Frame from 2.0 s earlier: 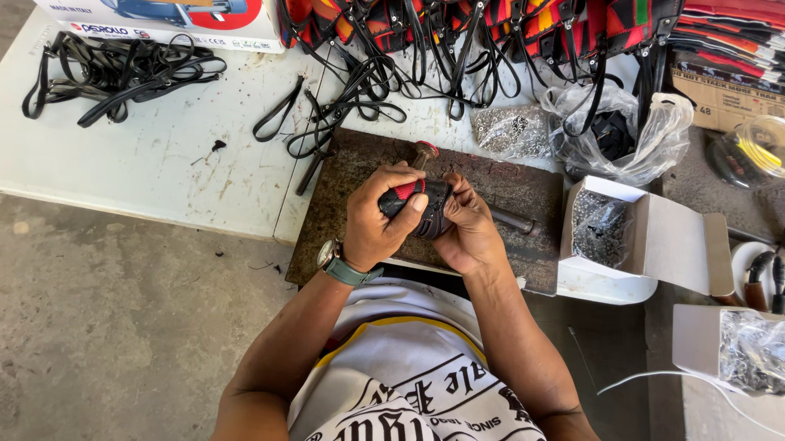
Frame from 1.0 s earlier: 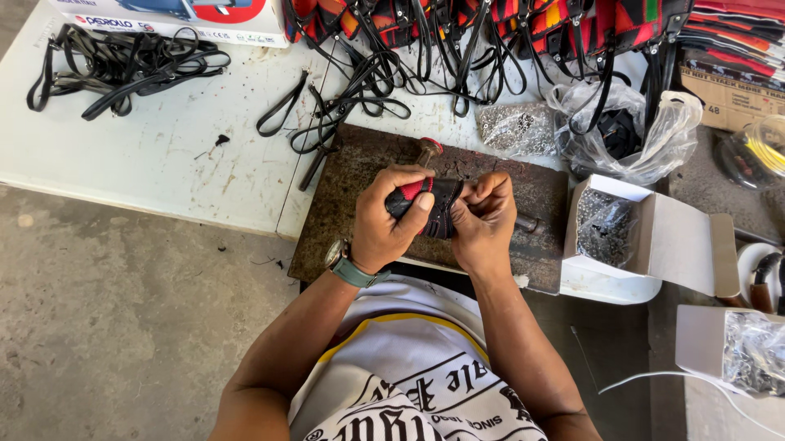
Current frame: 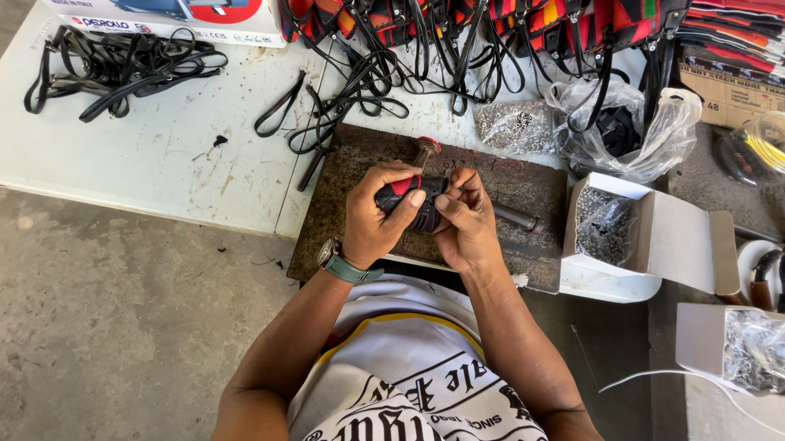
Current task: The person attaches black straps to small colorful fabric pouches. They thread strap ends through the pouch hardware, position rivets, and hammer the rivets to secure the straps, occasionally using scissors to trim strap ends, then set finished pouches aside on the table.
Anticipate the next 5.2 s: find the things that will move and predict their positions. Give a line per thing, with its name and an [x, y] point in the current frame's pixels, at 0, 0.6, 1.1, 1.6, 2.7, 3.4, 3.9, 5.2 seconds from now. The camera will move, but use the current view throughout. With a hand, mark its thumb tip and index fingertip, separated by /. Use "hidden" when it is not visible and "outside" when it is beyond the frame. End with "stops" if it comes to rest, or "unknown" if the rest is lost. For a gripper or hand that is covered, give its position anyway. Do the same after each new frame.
red, yellow and black fabric pouch: [413, 198] [415, 204] [417, 205] [420, 203] [422, 222] [343, 213] [202, 189] [209, 201]
left hand: [420, 193]/[410, 174] [422, 199]/[415, 183] [427, 205]/[418, 186] [429, 209]/[414, 185] [433, 232]/[423, 200] [352, 209]/[326, 187] [290, 186]/[274, 170] [383, 168]/[391, 160]
right hand: [439, 199]/[456, 185] [441, 203]/[447, 175] [447, 204]/[452, 177] [441, 212]/[459, 189] [449, 234]/[475, 203] [453, 210]/[470, 191] [434, 240]/[439, 235] [523, 204]/[522, 200]

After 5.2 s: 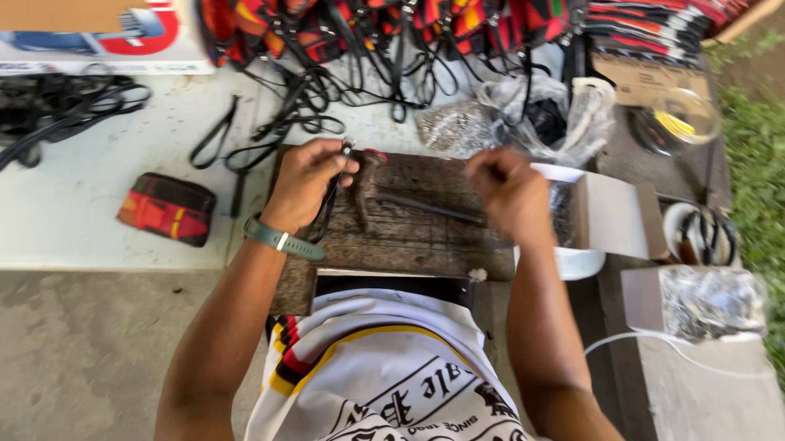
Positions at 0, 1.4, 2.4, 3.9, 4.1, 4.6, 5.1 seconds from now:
black wrist strap with metal ring: [329, 202] [331, 243] [371, 248] [386, 216] [380, 241] [385, 246] [381, 229]
small black leather tab: hidden hidden [430, 180] [413, 200] [413, 199] [417, 209] [410, 210]
left hand: [339, 158]/[345, 150] [346, 204]/[351, 198] [407, 185]/[409, 186] [396, 208]/[391, 199] [385, 201]/[389, 196] [389, 207]/[402, 201] [394, 226]/[397, 207]
right hand: [475, 173]/[473, 169] [545, 115]/[569, 99] [422, 193]/[438, 162] [418, 210]/[437, 213] [417, 209]/[433, 209] [419, 220]/[437, 219] [412, 217]/[427, 218]

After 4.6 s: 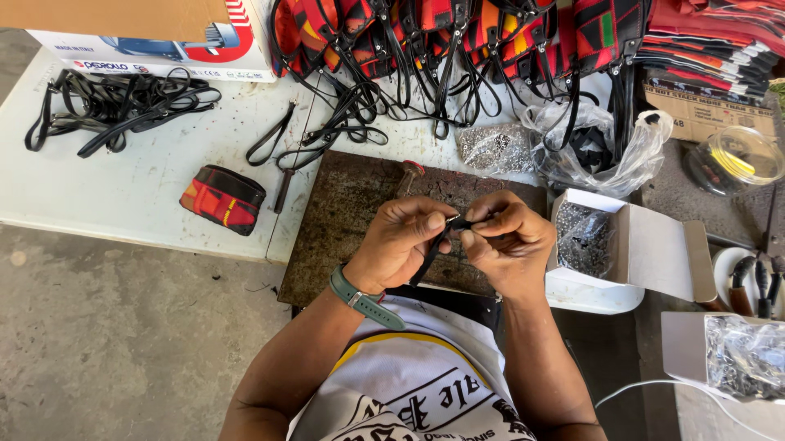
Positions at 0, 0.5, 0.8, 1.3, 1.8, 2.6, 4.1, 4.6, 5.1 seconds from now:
red, yellow and black fabric pouch: [223, 200] [223, 200] [223, 200] [223, 200] [223, 200] [223, 200] [187, 201] [184, 213] [291, 190]
black wrist strap with metal ring: [428, 256] [426, 239] [445, 242] [437, 261] [435, 271] [439, 262] [431, 286] [427, 281] [422, 311]
small black leather tab: [464, 223] [457, 224] [460, 241] [450, 259] [449, 270] [451, 262] [452, 223] [436, 221] [420, 230]
left hand: [436, 219]/[449, 214] [440, 237]/[444, 220] [446, 249]/[448, 235] [443, 278]/[438, 257] [444, 284]/[436, 265] [444, 274]/[449, 251] [257, 189]/[253, 196] [240, 203]/[231, 207] [265, 174]/[254, 183]
right hand: [464, 235]/[482, 235] [458, 231]/[473, 233] [465, 252]/[479, 247] [451, 267]/[470, 268] [449, 266]/[467, 268] [455, 277]/[462, 273] [457, 228]/[451, 228] [442, 224]/[434, 222] [422, 238]/[411, 235]

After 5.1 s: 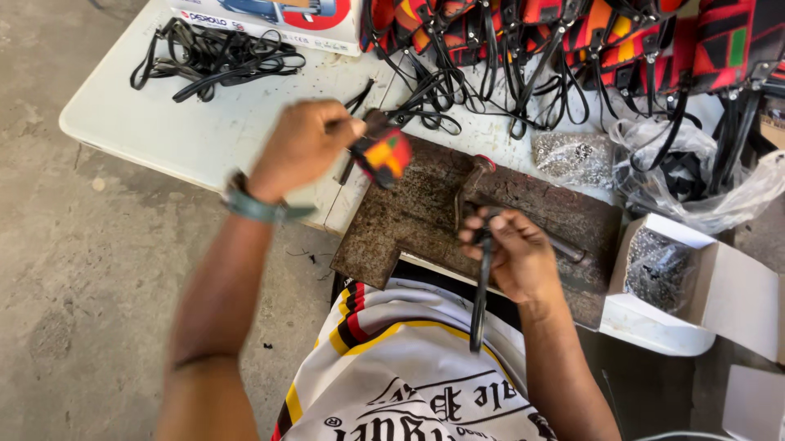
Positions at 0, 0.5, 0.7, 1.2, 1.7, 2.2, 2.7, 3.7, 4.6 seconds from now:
red, yellow and black fabric pouch: [380, 153] [444, 195] [454, 181] [451, 185] [438, 198] [447, 202] [513, 203] [508, 195] [489, 246]
black wrist strap with metal ring: [481, 292] [487, 277] [483, 263] [482, 286] [421, 294] [421, 303] [473, 308] [516, 298] [487, 343]
small black leather tab: [493, 213] [489, 202] [492, 206] [462, 219] [415, 231] [414, 236] [469, 237] [508, 239] [488, 269]
left hand: [361, 133]/[347, 141] [416, 202]/[413, 208] [439, 200]/[438, 201] [453, 220]/[457, 225] [416, 222]/[418, 221] [409, 228]/[412, 222] [469, 223]/[472, 219] [503, 236]/[499, 238] [476, 260]/[478, 266]
right hand: [494, 221]/[483, 217] [498, 208]/[488, 206] [493, 214]/[493, 202] [474, 220]/[497, 221] [631, 231]/[640, 229] [646, 280]/[642, 279] [651, 270]/[655, 261] [516, 245]/[545, 218] [503, 272]/[516, 219]

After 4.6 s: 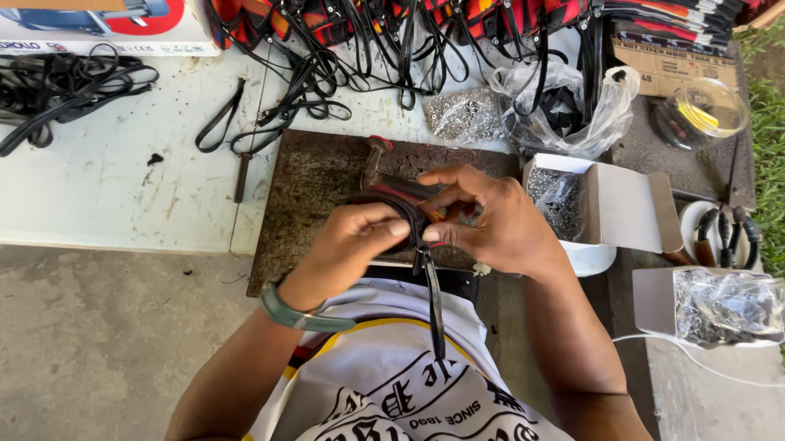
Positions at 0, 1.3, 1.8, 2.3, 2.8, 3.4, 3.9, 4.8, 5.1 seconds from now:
red, yellow and black fabric pouch: [399, 211] [381, 204] [383, 214] [392, 225] [387, 218] [406, 211] [406, 197] [396, 253] [332, 307]
black wrist strap with metal ring: [434, 303] [401, 121] [403, 135] [401, 154] [389, 130] [405, 133] [394, 126] [418, 173] [417, 244]
small black leather tab: [417, 233] [390, 180] [374, 194] [381, 203] [368, 191] [397, 194] [413, 196] [404, 231] [358, 265]
left hand: [404, 228]/[409, 233] [384, 192]/[383, 189] [373, 202]/[368, 202] [375, 213]/[372, 211] [368, 202]/[365, 202] [392, 206]/[388, 204] [403, 213]/[404, 208] [390, 247]/[386, 240] [356, 264]/[357, 268]
right hand: [431, 232]/[429, 177] [398, 205]/[405, 197] [547, 199]/[546, 194] [555, 214]/[551, 211] [561, 209]/[555, 204] [417, 237]/[438, 226] [419, 213]/[452, 200] [418, 285]/[431, 233] [367, 337]/[361, 300]

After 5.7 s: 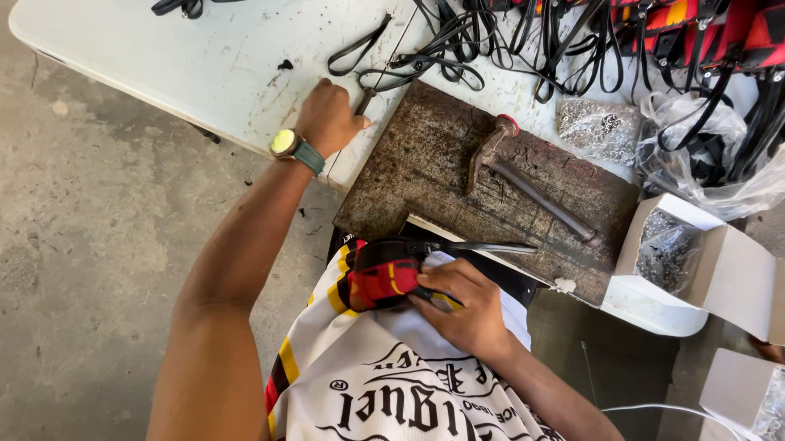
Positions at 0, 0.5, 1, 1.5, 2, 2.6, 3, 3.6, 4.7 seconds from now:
red, yellow and black fabric pouch: [389, 272] [366, 249] [378, 250] [384, 258] [383, 258] [385, 259] [385, 257] [382, 268] [372, 269]
black wrist strap with metal ring: [482, 246] [463, 235] [459, 236] [454, 238] [455, 236] [455, 238] [459, 237] [456, 236] [327, 187]
small black leather tab: [415, 247] [398, 234] [391, 233] hidden hidden hidden hidden hidden hidden
hammer with red-tipped head: [524, 186] [524, 186] [524, 186] [521, 187] [589, 137] [583, 165] [579, 181] [556, 211] [556, 211]
metal rivet punch rod: [362, 107] [352, 179] [369, 214] [386, 229] [383, 229] [388, 229] [387, 225] [381, 245] [354, 235]
left hand: [373, 113]/[347, 109] [361, 184]/[360, 168] [381, 225]/[377, 212] [389, 240]/[386, 227] [385, 241]/[382, 229] [388, 242]/[386, 226] [389, 234]/[382, 228] [387, 258]/[392, 246] [358, 242]/[365, 231]
right hand: [412, 298]/[422, 278] [393, 274]/[396, 258] [389, 270]/[390, 260] [504, 211]/[519, 196] [534, 172]/[552, 167] [620, 202]/[653, 169] [578, 205]/[592, 179] [477, 242]/[483, 225] [379, 298]/[385, 266]

